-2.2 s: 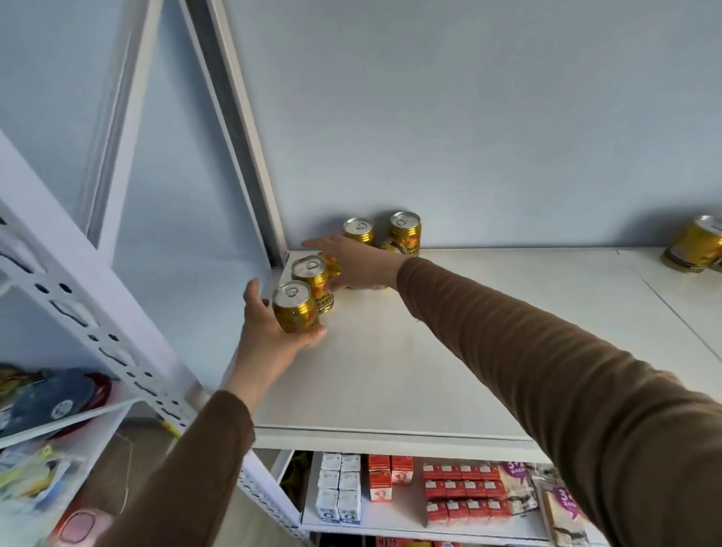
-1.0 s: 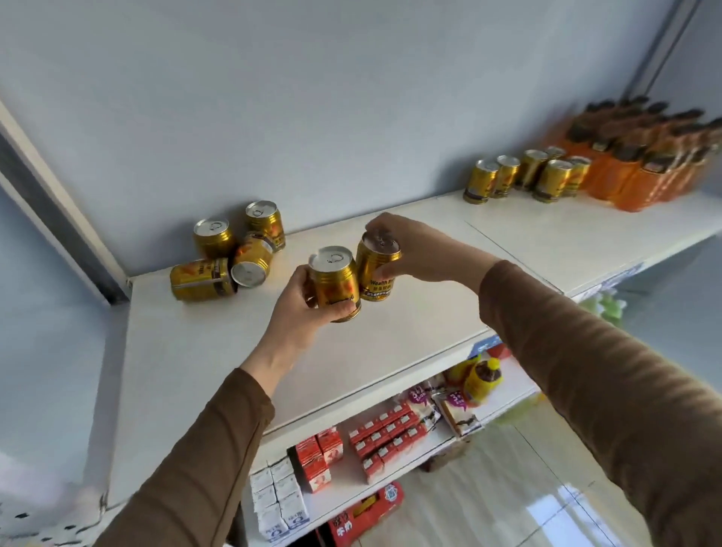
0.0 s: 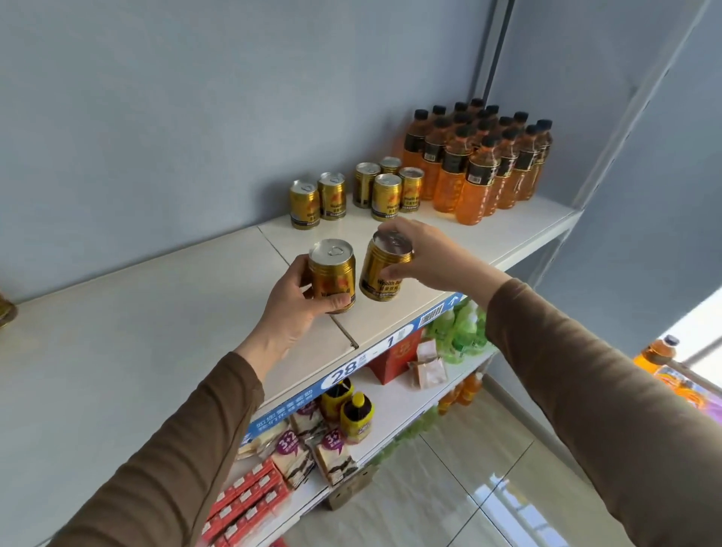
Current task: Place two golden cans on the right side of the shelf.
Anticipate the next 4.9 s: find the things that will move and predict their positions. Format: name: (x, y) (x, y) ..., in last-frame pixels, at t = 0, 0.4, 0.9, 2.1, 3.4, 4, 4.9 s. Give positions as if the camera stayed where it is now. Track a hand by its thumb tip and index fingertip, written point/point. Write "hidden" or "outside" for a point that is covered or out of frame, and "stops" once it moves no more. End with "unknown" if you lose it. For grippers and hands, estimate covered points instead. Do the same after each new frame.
golden can: (333, 274) (380, 241) (346, 228) (328, 217) stops
golden can: (385, 265) (415, 234) (377, 208) (355, 208) stops
left hand: (351, 302)/(332, 265) (398, 259)/(369, 233) (363, 241)/(335, 220) (346, 232)/(318, 215) (187, 318)/(151, 274) outside outside
right hand: (382, 273)/(380, 231) (415, 236)/(405, 203) (377, 214)/(368, 184) (355, 213)/(349, 184) (200, 288)/(185, 244) outside outside

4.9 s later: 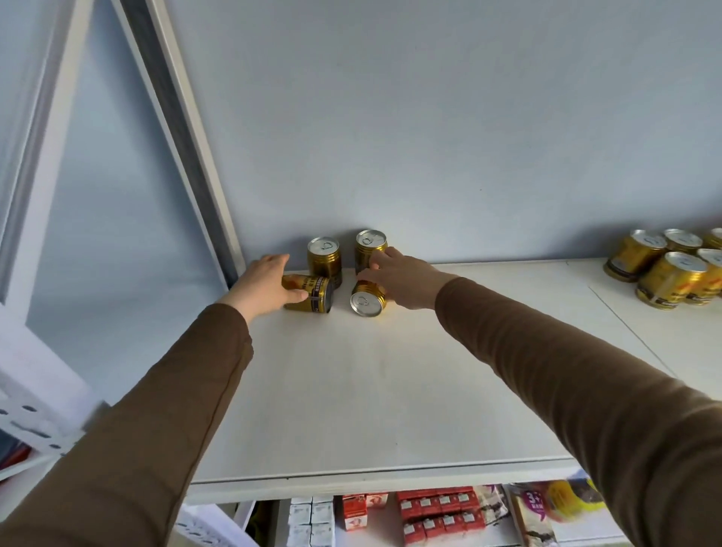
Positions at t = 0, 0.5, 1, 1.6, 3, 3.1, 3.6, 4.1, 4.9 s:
golden can: (307, 293) (311, 294) (337, 297) (338, 296) (679, 338) (689, 334) outside outside outside
golden can: (369, 297) (382, 300) (393, 301) (424, 299) outside outside outside outside outside
left hand: (306, 291)/(286, 252) (326, 278)/(301, 282) (346, 309)/(331, 267) (360, 321)/(334, 285) outside/(682, 340) outside/(691, 332) outside outside outside
right hand: (390, 291)/(360, 273) (396, 312)/(369, 275) (395, 321)/(392, 286) (409, 307)/(428, 278) outside outside outside outside outside

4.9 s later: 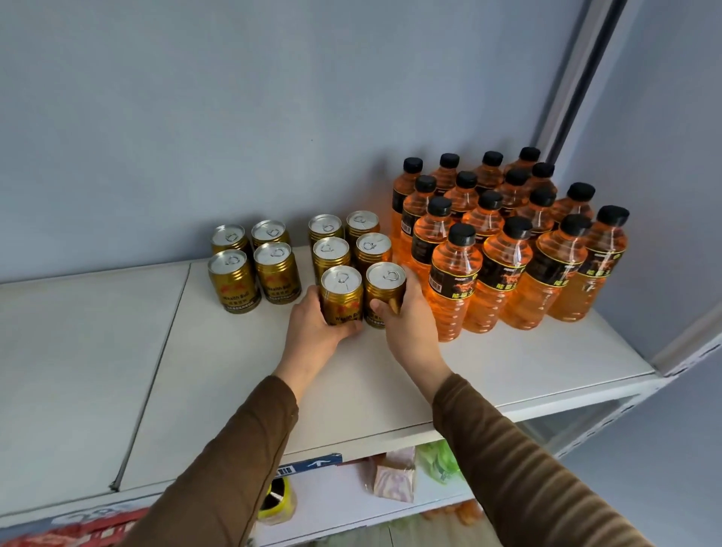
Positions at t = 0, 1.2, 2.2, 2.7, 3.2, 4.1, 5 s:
left hand: (367, 321)/(336, 286) (297, 358)/(259, 303) outside outside outside outside outside
right hand: (372, 302)/(399, 260) (325, 328)/(330, 284) outside outside outside outside outside

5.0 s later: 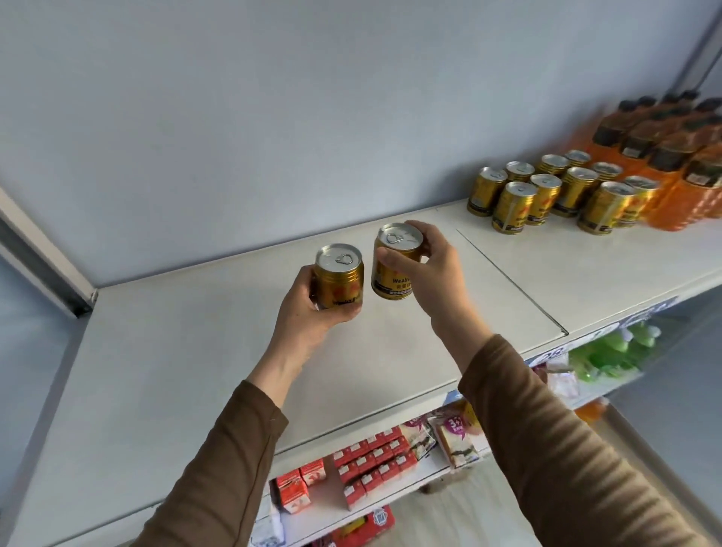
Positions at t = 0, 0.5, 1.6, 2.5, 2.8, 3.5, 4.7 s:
golden can: (338, 276) (509, 271) (600, 216) (586, 211) (588, 210) (608, 207) (663, 198)
golden can: (396, 261) (544, 259) (592, 216) (571, 215) (571, 215) (577, 213) (588, 212)
left hand: (364, 305)/(336, 268) (523, 302)/(490, 268) (585, 247)/(557, 220) (565, 241)/(531, 220) (561, 242)/(531, 220) (565, 239)/(523, 212) (566, 226)/(547, 184)
right hand: (377, 250)/(401, 227) (541, 248)/(554, 225) (595, 210)/(598, 189) (573, 213)/(575, 189) (572, 211)/(574, 189) (581, 211)/(580, 185) (589, 215)/(573, 178)

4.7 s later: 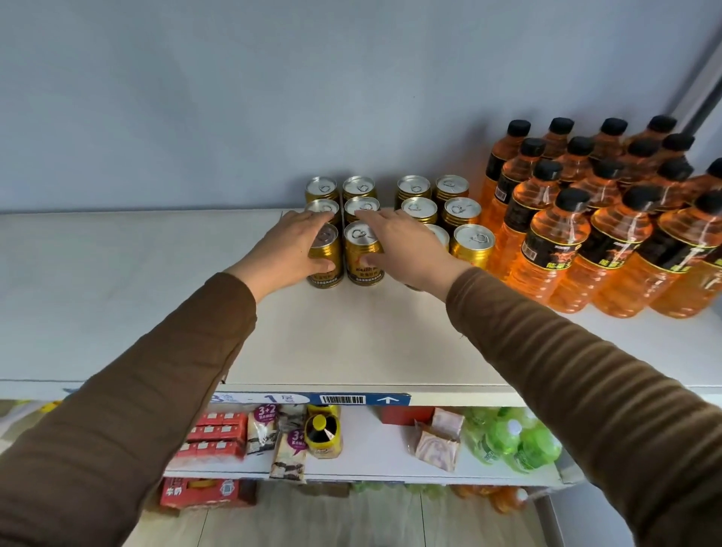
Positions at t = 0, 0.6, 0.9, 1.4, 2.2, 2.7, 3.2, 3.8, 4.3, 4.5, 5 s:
golden can: (437, 238) (437, 238) (437, 238) (437, 238) (437, 238) (422, 259) (410, 259) stops
golden can: (473, 246) (473, 246) (473, 246) (473, 246) (473, 246) (466, 261) (460, 262) (464, 257) stops
left hand: (333, 264)/(330, 208) (321, 254)/(330, 223) (325, 234)/(326, 202) (331, 223)/(333, 200) (391, 214)/(400, 187) (425, 254)/(444, 227) (414, 256)/(432, 225) (423, 217)/(429, 191) (419, 220)/(421, 201) (416, 201)/(414, 181) (421, 190)/(415, 177)
right hand: (362, 258)/(358, 207) (362, 247)/(365, 233) (362, 218)/(367, 187) (353, 212)/(370, 201) (440, 208)/(436, 204) (463, 251)/(461, 224) (467, 255)/(449, 220) (448, 215)/(457, 200) (456, 217)/(457, 199) (452, 190)/(460, 176) (443, 183)/(450, 180)

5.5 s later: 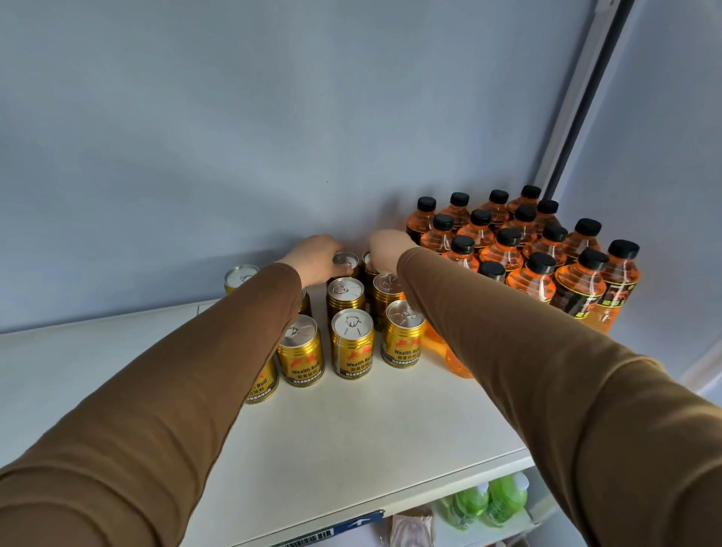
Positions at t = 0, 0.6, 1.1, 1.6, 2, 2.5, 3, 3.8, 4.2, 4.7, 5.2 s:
golden can: (372, 265) (390, 264) (409, 264) stops
orange drink bottle: (460, 359) (460, 359) (496, 325) (499, 324) (503, 340) stops
orange drink bottle: (534, 277) (534, 277) (558, 318) (608, 323) outside outside outside outside (621, 329) (571, 321) (552, 317)
orange drink bottle: (580, 285) (580, 285) (580, 285) (580, 285) (580, 285) (581, 313) (578, 310) (593, 309) (592, 313) (590, 312) (596, 316)
orange drink bottle: (614, 284) (614, 284) (614, 284) (614, 284) (614, 284) (655, 306) (706, 311) outside stops
left hand: (350, 267)/(342, 252) (459, 285)/(458, 241) (495, 287)/(491, 252) (497, 286)/(495, 251) (538, 272)/(534, 234) (610, 265)/(600, 236) (599, 261)/(597, 237) (596, 265)/(598, 226) (551, 276)/(546, 245) (555, 272)/(547, 244) (551, 282)/(541, 230)
right hand: (376, 256)/(380, 256) (502, 247)/(494, 210) (535, 273)/(527, 243) (534, 271)/(523, 246) (631, 233)/(613, 210) (631, 256)/(617, 233) (626, 256)/(616, 239) (639, 247)/(623, 223) (592, 262)/(573, 244) (590, 260)/(574, 245) (587, 264)/(572, 232)

